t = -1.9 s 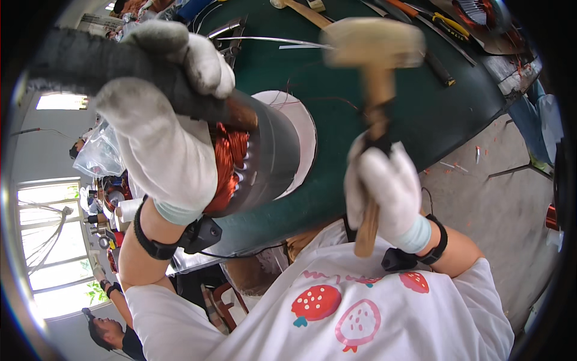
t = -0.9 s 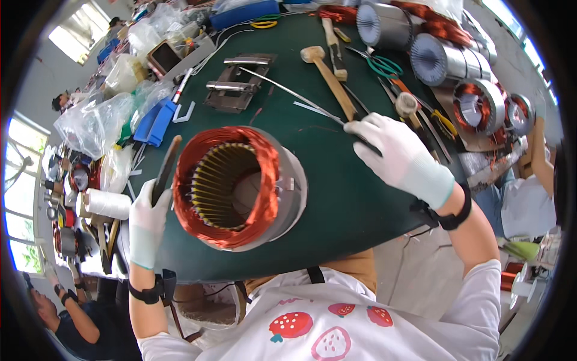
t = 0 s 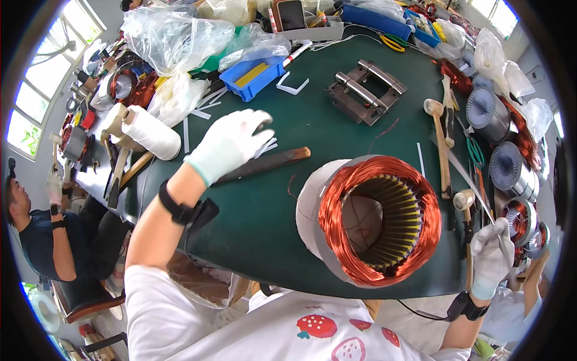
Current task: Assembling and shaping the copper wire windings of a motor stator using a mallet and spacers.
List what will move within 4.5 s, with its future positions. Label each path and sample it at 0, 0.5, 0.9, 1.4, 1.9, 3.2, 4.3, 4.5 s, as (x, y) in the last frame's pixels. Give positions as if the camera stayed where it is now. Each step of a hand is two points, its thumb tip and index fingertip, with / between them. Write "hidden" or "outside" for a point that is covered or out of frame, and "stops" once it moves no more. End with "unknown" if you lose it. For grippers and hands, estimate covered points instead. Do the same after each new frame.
motor stator with copper windings: (377, 221) (377, 221) (377, 221) (377, 221) (377, 221) (360, 211) (366, 217) (375, 222)
long thin metal rod: (473, 191) (501, 243) (505, 199) (481, 261) (482, 271) (427, 277) (454, 259) (442, 265)
folded white insulation paper strip: (297, 89) (307, 85) (429, 150) (465, 177) (378, 272) (385, 219) (378, 193) (388, 200)
left hand: (268, 134)/(266, 121) (293, 94)/(289, 89) (398, 154)/(384, 138) (456, 185)/(459, 163) (347, 252)/(370, 265) (368, 219)/(366, 212) (369, 191)/(366, 180) (382, 201)/(375, 186)
right hand: (505, 234)/(497, 222) (481, 227)/(469, 238) (475, 207)/(490, 207) (472, 188)/(490, 204) (488, 276)/(469, 262) (449, 284)/(425, 291) (467, 277)/(444, 268) (458, 267)/(432, 266)

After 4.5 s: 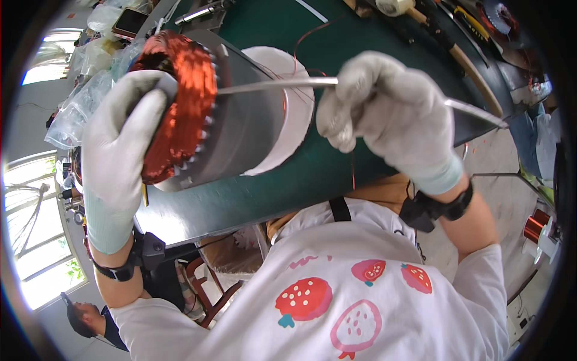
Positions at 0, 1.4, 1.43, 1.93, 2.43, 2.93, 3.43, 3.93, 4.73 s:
motor stator with copper windings: (207, 110) (191, 103) (188, 106) (181, 115) (186, 92) (206, 76) (212, 77) (218, 78) (190, 83)
long thin metal rod: (374, 86) (357, 136) (343, 118) (464, 78) (429, 188) (433, 133) (440, 150) (428, 150) (458, 98)
folded white insulation paper strip: (169, 87) hidden hidden (165, 130) (204, 117) (232, 69) (243, 82) (206, 78) (157, 78)
left hand: (151, 99)/(164, 87) (208, 131)/(210, 130) (209, 127)/(210, 125) (142, 122)/(150, 120) (162, 129)/(186, 118) (210, 87)/(219, 85) (225, 107)/(225, 106) (233, 110)/(237, 105) (138, 85)/(153, 88)
right hand: (401, 67)/(342, 98) (393, 228)/(390, 223) (405, 173)/(399, 219) (532, 100)/(493, 93) (510, 253)/(442, 241) (489, 139)/(446, 163) (480, 146)/(442, 175) (494, 175)/(428, 196) (524, 108)/(499, 127)

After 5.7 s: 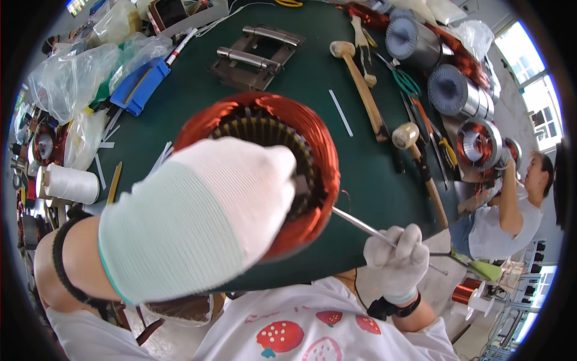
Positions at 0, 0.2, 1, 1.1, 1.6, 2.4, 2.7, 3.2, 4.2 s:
motor stator with copper windings: (263, 162) (269, 165) (256, 159) (257, 155) (228, 152) (229, 153) (223, 154) (226, 155) (267, 157)
wooden mallet with black-taped handle: (423, 168) (423, 168) (423, 168) (423, 168) (423, 168) (423, 168) (423, 168) (428, 163) (382, 191)
long thin metal rod: (392, 244) (396, 243) (451, 250) (453, 240) (417, 242) (406, 265) (411, 215) (361, 152) (361, 152)
left hand: (275, 189)/(265, 185) (283, 209)/(263, 201) (275, 185)/(280, 182) (269, 172)/(272, 166) (284, 211)/(297, 172) (276, 224)/(284, 194) (287, 207)/(280, 201) (286, 217)/(282, 191) (156, 192)/(147, 171)
right hand: (425, 242)/(398, 258) (423, 238)/(401, 256) (466, 243)/(440, 265) (462, 232)/(437, 243) (424, 245)/(416, 250) (422, 267)/(395, 277) (415, 203)/(404, 200) (431, 185)/(437, 167) (385, 216)/(366, 209)

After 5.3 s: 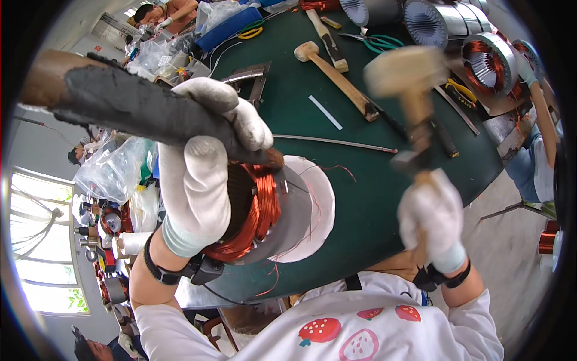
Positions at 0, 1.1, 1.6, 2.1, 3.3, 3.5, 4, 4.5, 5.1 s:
motor stator with copper windings: (257, 209) (262, 220) (273, 213) (274, 219) (275, 214) (270, 212) (273, 204) (263, 204) (258, 203)
wooden mallet with black-taped handle: (419, 149) (403, 153) (336, 212) (341, 221) (345, 217) (411, 151) (315, 210) (348, 167) (305, 176)
black-wrapped wooden stick: (149, 106) (152, 161) (157, 106) (156, 125) (184, 176) (183, 173) (181, 161) (169, 160) (146, 135)
left hand: (208, 157)/(232, 90) (202, 208)/(227, 114) (256, 157)/(239, 90) (258, 187)/(238, 103) (172, 247)/(216, 125) (175, 241)/(210, 123) (179, 245)/(210, 122) (168, 213)/(185, 109) (170, 160)/(188, 102)
right hand: (420, 188)/(398, 177) (399, 186)/(377, 201) (330, 254)/(325, 266) (343, 253)/(341, 254) (343, 260)/(338, 261) (401, 188)/(374, 210) (335, 245)/(319, 246) (355, 212)/(344, 224) (319, 220)/(316, 238)

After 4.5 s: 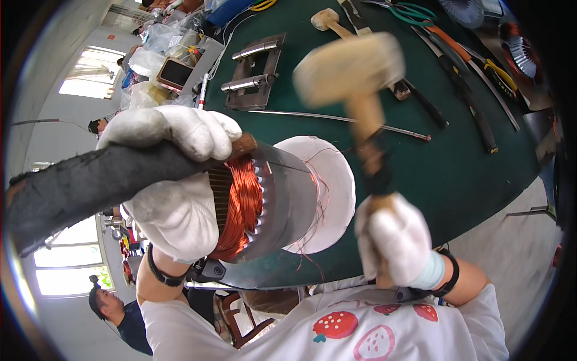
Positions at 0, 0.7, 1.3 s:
motor stator with copper windings: (263, 203) (254, 204) (250, 211)
wooden mallet with black-taped handle: (372, 158) (319, 167) (312, 172)
black-wrapped wooden stick: (126, 176) (110, 145) (117, 117)
left hand: (135, 235)/(141, 108) (130, 174)/(161, 91) (143, 117)/(156, 83)
right hand: (378, 212)/(364, 222) (334, 219)/(330, 237) (335, 209)/(334, 232)

